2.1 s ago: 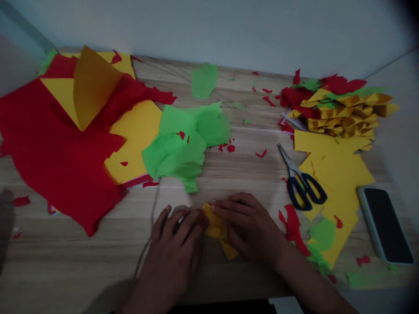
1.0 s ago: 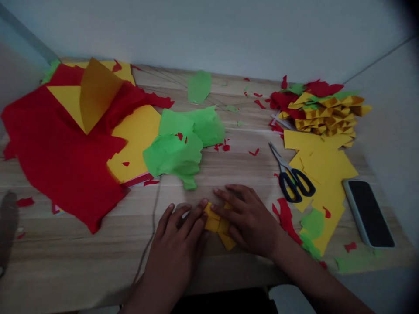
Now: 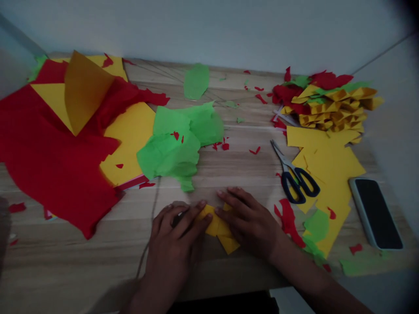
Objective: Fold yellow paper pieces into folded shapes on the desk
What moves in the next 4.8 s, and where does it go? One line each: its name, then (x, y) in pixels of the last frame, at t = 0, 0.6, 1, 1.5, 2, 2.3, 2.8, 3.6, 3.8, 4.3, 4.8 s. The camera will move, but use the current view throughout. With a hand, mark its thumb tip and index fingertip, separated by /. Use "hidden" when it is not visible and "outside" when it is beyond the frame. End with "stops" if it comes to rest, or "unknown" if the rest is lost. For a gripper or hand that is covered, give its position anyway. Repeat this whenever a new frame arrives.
small folded yellow paper: (219, 225) (219, 212) (214, 210) (215, 212) (215, 195) (231, 186) (222, 199) (231, 212) (233, 218) (221, 210) (225, 212)
left hand: (202, 228)/(212, 216) (202, 227)/(212, 213) (202, 226)/(211, 212) (203, 228)/(201, 209) (201, 211)/(199, 207) (227, 216)/(217, 200) (220, 226)/(214, 212) (220, 234)/(214, 223) (223, 246)/(217, 231) (217, 239)/(218, 223) (223, 246)/(218, 224)
right hand: (232, 222)/(216, 212) (240, 214)/(226, 203) (220, 220)/(211, 203) (227, 214)/(225, 194) (249, 202)/(250, 176) (226, 204)/(228, 200) (222, 218)/(228, 213) (221, 228)/(220, 211) (223, 231)/(220, 211) (234, 225)/(228, 213) (218, 230)/(226, 215)

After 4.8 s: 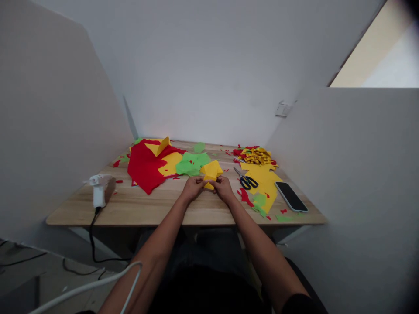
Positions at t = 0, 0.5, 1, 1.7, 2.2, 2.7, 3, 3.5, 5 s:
small folded yellow paper: (211, 173) (210, 173) (212, 170) (210, 169) (206, 168) (199, 167) (206, 171) (217, 177) (211, 175)
right hand: (209, 180)/(212, 184) (209, 180)/(213, 184) (211, 178)/(213, 184) (210, 180)/(213, 185) (209, 181)/(213, 182) (206, 184)/(201, 181) (211, 177)/(210, 178) (208, 180)/(210, 181) (218, 174)/(218, 176)

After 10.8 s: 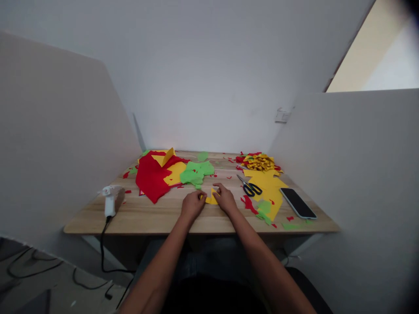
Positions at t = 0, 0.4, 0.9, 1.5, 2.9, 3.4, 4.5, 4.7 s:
small folded yellow paper: (211, 198) (212, 210) (217, 218) (214, 212) (209, 213) (209, 214) (209, 219) (211, 224)
left hand: (205, 197)/(206, 197) (208, 211)/(212, 211) (213, 217)/(214, 216) (210, 217)/(211, 217) (207, 219)/(208, 202) (202, 223)/(201, 216) (199, 219)/(202, 220) (200, 223)/(204, 224)
right hand: (215, 195)/(214, 187) (215, 208)/(211, 203) (221, 204)/(212, 200) (214, 207)/(207, 204) (223, 215)/(217, 205) (216, 218)/(216, 210) (216, 214)/(212, 214) (214, 218)/(212, 221)

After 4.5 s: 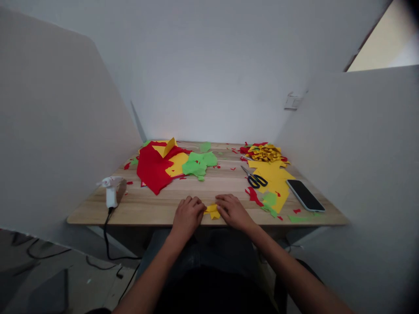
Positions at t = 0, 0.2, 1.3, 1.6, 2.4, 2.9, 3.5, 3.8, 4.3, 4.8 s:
small folded yellow paper: (212, 210) (214, 216) (215, 203) (213, 201) (212, 198) (213, 198) (213, 197) (216, 194) (212, 184) (212, 194)
left hand: (202, 210)/(205, 211) (203, 215)/(207, 215) (207, 200)/(207, 199) (207, 197)/(207, 197) (207, 199)/(211, 197) (206, 200)/(211, 195) (206, 199)/(208, 194) (209, 195)/(209, 194) (208, 183)/(211, 189) (208, 190)/(209, 192)
right hand: (219, 206)/(215, 205) (218, 209)/(215, 212) (218, 200)/(215, 199) (218, 203)/(211, 202) (219, 205)/(211, 201) (220, 201)/(214, 198) (216, 203)/(215, 191) (217, 186)/(217, 191) (212, 182)/(211, 183) (214, 190)/(212, 191)

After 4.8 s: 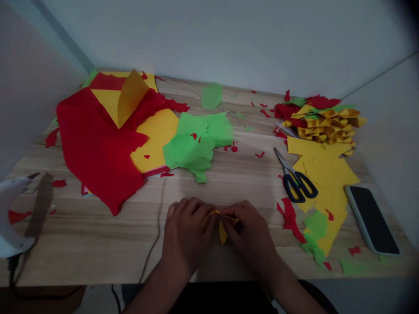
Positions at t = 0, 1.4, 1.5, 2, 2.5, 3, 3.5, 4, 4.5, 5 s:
small folded yellow paper: (221, 225) (223, 223) (223, 223) (221, 224) (220, 223) (220, 223) (218, 222) (220, 214) (223, 218) (219, 215)
left hand: (213, 214)/(214, 213) (206, 224)/(218, 214) (206, 223)/(217, 215) (203, 225)/(218, 214) (208, 231)/(223, 219) (204, 234)/(224, 223) (210, 239)/(226, 224) (219, 231)/(229, 216) (213, 224)/(220, 218) (207, 221)/(221, 213)
right hand: (225, 217)/(221, 217) (234, 229)/(220, 223) (235, 230)/(219, 223) (235, 239)/(221, 219) (235, 236)/(223, 217) (249, 231)/(235, 216) (241, 230)/(227, 218) (236, 222)/(226, 208) (229, 217)/(231, 217) (226, 211)/(227, 215)

